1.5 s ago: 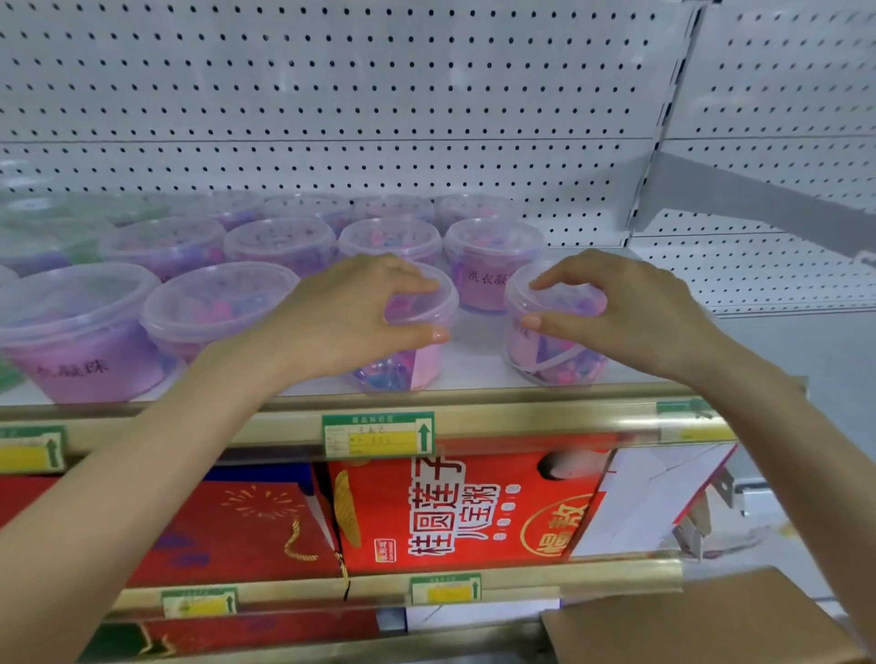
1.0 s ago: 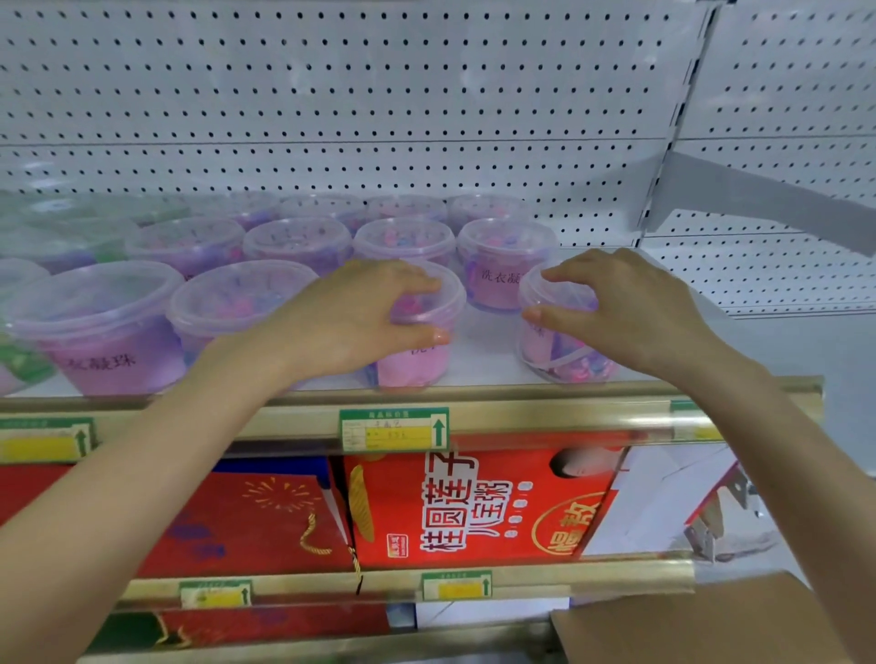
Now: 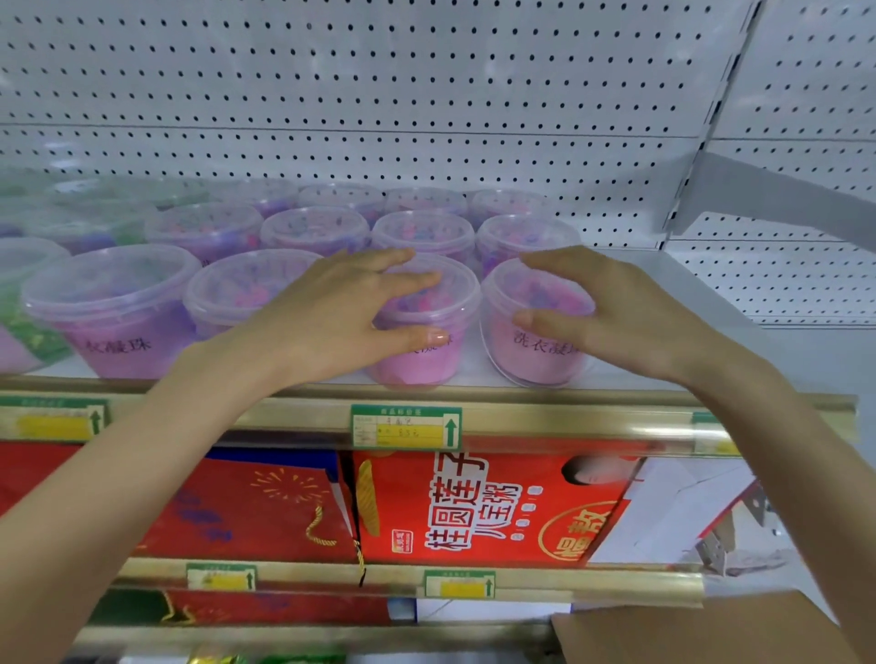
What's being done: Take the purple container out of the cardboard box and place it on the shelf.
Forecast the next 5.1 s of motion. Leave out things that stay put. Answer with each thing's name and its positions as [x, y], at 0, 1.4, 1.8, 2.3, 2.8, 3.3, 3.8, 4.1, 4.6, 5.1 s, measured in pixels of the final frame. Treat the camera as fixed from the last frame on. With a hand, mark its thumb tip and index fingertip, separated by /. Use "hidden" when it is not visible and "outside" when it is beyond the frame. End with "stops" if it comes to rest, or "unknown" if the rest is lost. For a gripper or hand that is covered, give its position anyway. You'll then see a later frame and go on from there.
left hand: [453, 343]/[453, 267] outside/[43, 353] outside outside outside outside outside outside outside outside
right hand: [514, 314]/[514, 253] [186, 472]/[197, 375] outside outside outside outside outside outside outside outside

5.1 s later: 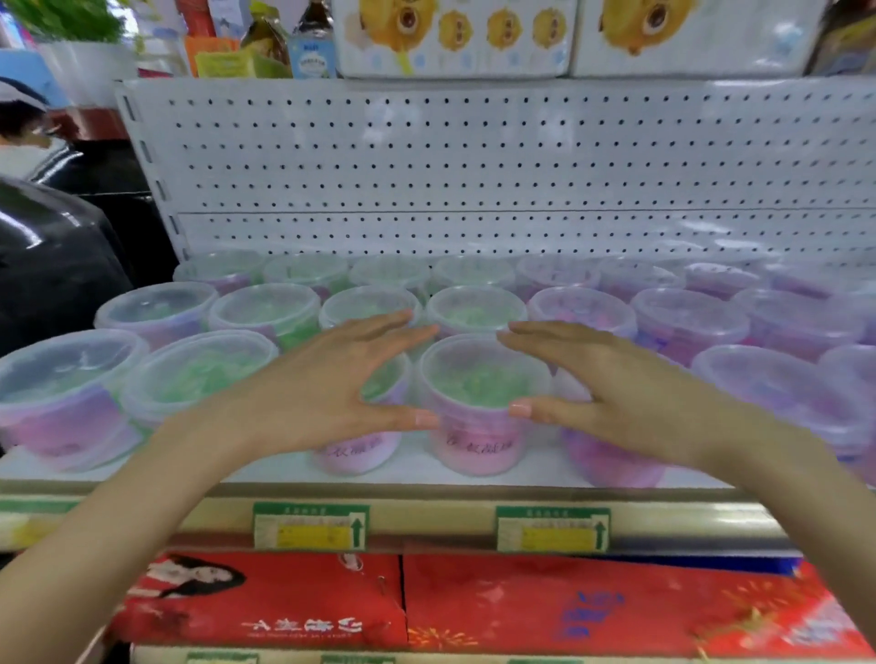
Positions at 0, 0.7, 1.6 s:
left hand: [444, 428]/[460, 318] [684, 440]/[686, 356] outside
right hand: [509, 411]/[485, 326] [756, 436]/[714, 361] outside

